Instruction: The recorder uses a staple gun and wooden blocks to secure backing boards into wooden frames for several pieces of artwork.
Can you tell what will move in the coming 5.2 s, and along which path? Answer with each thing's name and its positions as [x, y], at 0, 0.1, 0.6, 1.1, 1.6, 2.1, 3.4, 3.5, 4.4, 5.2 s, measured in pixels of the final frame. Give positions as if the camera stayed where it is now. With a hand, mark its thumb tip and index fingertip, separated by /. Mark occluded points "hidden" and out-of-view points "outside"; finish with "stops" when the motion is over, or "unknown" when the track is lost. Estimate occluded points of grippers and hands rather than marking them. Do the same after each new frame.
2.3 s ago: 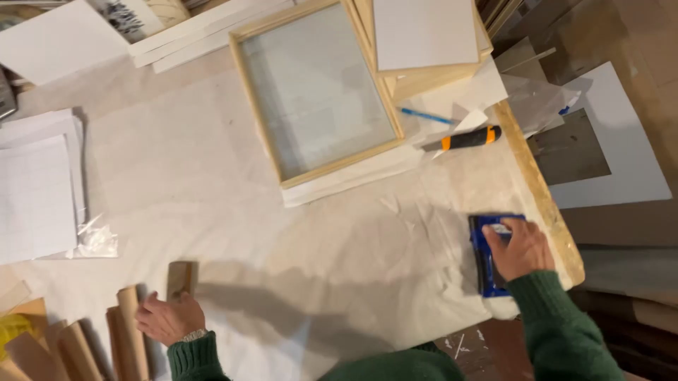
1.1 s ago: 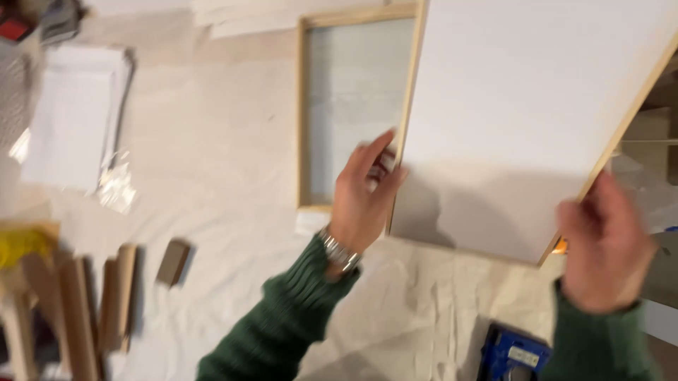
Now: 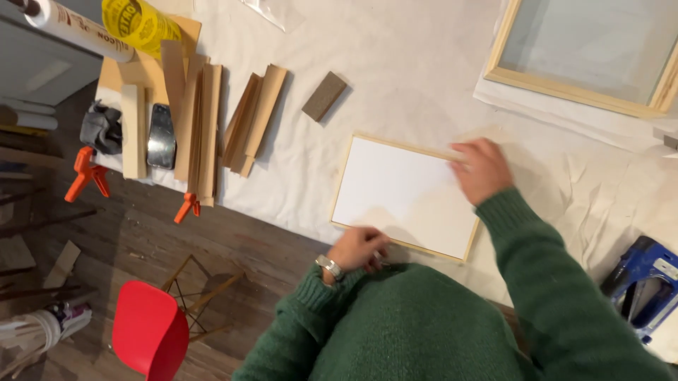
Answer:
small wooden picture frame with white backing: [409, 198] [412, 197] [412, 197] [413, 199] [411, 206] [448, 190] [430, 199] [423, 200] [408, 206] [408, 206]
blue staple gun: [644, 288] [644, 288] [640, 270] [644, 291] [644, 291] [644, 291] [644, 291] [644, 291] [648, 276] [463, 197]
small brown wooden block: [324, 96] [324, 96] [325, 107] [304, 145] [304, 145] [304, 145] [304, 145] [304, 145] [307, 143] [343, 154]
left hand: [387, 239]/[387, 244] [356, 196]/[358, 199] [332, 116]/[314, 95] [349, 186]/[340, 176] [337, 176]/[342, 185] [340, 175]/[343, 151] [339, 184]/[349, 167] [344, 189]/[344, 162] [320, 157]/[287, 135] [357, 179]/[337, 129]
right hand: [453, 165]/[454, 149] [506, 176]/[512, 161] [624, 264]/[666, 270] [492, 226]/[500, 219] [493, 227]/[481, 230] [543, 231]/[553, 223] [512, 235]/[510, 220] [492, 235]/[505, 224] [623, 278]/[649, 293] [467, 221]/[483, 204]

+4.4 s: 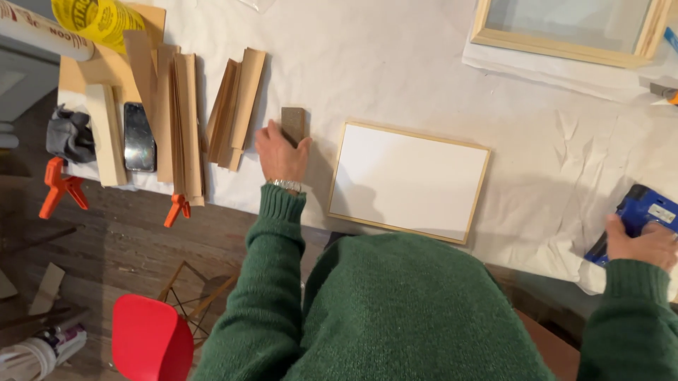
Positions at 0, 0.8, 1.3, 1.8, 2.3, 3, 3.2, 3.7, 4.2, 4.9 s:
blue staple gun: [639, 222] [460, 164] [365, 147] [359, 147] [359, 148] [356, 208] [352, 206] [349, 202] [349, 203] [482, 186]
small brown wooden block: [293, 127] [333, 134] [335, 133] [333, 133] [332, 132] [323, 180] [323, 180] [323, 176] [323, 178] [303, 202]
left hand: [308, 141]/[271, 121] [349, 159]/[323, 109] [354, 156]/[337, 112] [351, 157]/[336, 115] [351, 155]/[333, 115] [340, 206]/[324, 161] [339, 208]/[324, 159] [337, 203]/[325, 161] [336, 203]/[324, 161] [311, 227]/[292, 169]
right hand: [614, 228]/[640, 239] [466, 188]/[479, 170] [378, 169]/[391, 160] [372, 169]/[386, 160] [375, 165]/[389, 161] [372, 228]/[382, 216] [368, 227]/[379, 214] [366, 223]/[377, 210] [367, 223]/[378, 211] [480, 188]/[481, 183]

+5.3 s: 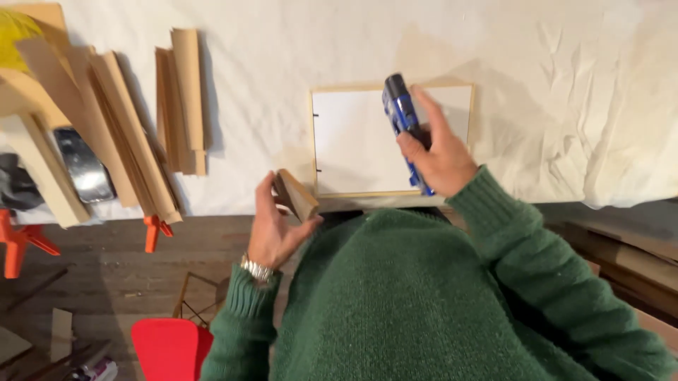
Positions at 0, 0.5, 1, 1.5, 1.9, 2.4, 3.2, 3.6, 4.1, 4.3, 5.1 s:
blue staple gun: [407, 127] [366, 131] [340, 149] [393, 132] [444, 114] [454, 107] [453, 112] [455, 112] [449, 119] [440, 146] [448, 174]
small brown wooden block: [296, 195] [383, 174] [437, 179] [492, 104] [483, 104] [481, 105] [479, 103] [476, 103] [480, 105] [481, 126] [475, 147]
left hand: [320, 221]/[270, 171] [410, 230]/[377, 153] [344, 158]/[353, 126] [384, 155]/[382, 133] [426, 120]/[429, 107] [434, 112]/[438, 98] [434, 111]/[431, 109] [439, 115]/[432, 110] [436, 131]/[424, 122] [430, 158]/[416, 149] [434, 185]/[422, 174]
right hand: [400, 140]/[416, 92] [378, 188]/[369, 169] [439, 203]/[418, 177] [486, 121]/[514, 92] [473, 121]/[507, 92] [475, 118]/[506, 94] [471, 113]/[502, 95] [469, 114]/[499, 96] [475, 125]/[501, 85] [478, 147]/[500, 102] [471, 167]/[492, 127]

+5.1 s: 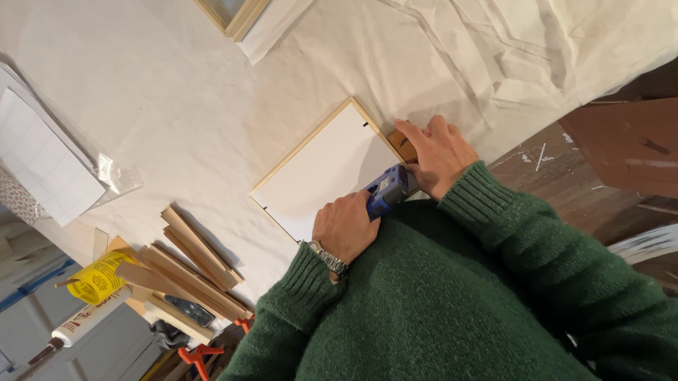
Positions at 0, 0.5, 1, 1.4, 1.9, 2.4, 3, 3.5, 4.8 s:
blue staple gun: [389, 190] [386, 191] [385, 191] [386, 190] [320, 223] [325, 238] [361, 277] [544, 337] outside
small brown wooden block: [402, 145] [401, 144] [397, 143] [397, 142] [419, 143] [428, 141] [428, 141] [428, 141] hidden
left hand: [376, 214]/[366, 206] [377, 216]/[367, 205] [375, 211]/[364, 206] [373, 215]/[365, 201] [321, 245]/[311, 231] [331, 272]/[326, 255] [383, 317]/[361, 256] [542, 374]/[586, 349] outside
right hand: [405, 171]/[398, 122] [411, 163]/[398, 119] [413, 162]/[398, 118] [412, 163]/[397, 117] [420, 144]/[416, 112] [349, 223]/[329, 184] [356, 309]/[376, 278] outside/[533, 377] outside

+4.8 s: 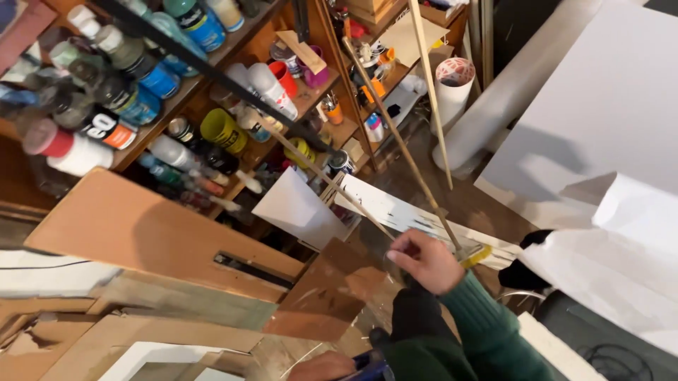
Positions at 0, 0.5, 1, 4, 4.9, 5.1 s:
blue staple gun: [369, 368] outside outside hidden outside outside
right hand: [390, 261]/[394, 255] [432, 374]/[406, 336] outside unknown

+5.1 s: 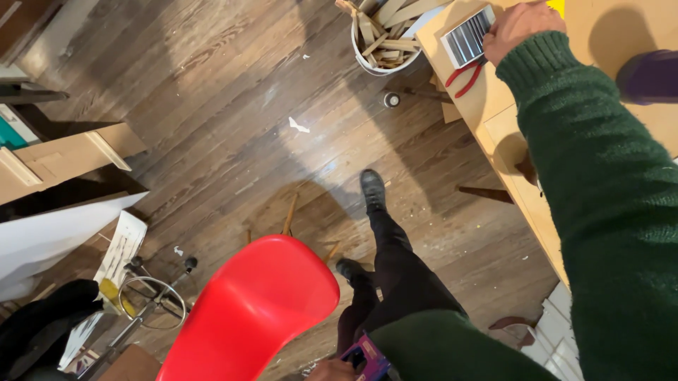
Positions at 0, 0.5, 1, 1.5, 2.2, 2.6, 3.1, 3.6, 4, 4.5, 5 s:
blue staple gun: [367, 360] [372, 361] [369, 378] outside outside outside outside outside outside outside outside
strip of metal staples: hidden hidden [502, 24] [274, 343] outside outside outside hidden hidden hidden hidden
left hand: [349, 374]/[347, 376] [353, 380]/outside outside/[355, 376] outside outside outside outside outside outside outside outside
right hand: [491, 27]/[502, 27] [487, 28]/[509, 26] [521, 19]/[514, 13] [273, 349]/[271, 334] outside outside outside outside outside outside outside

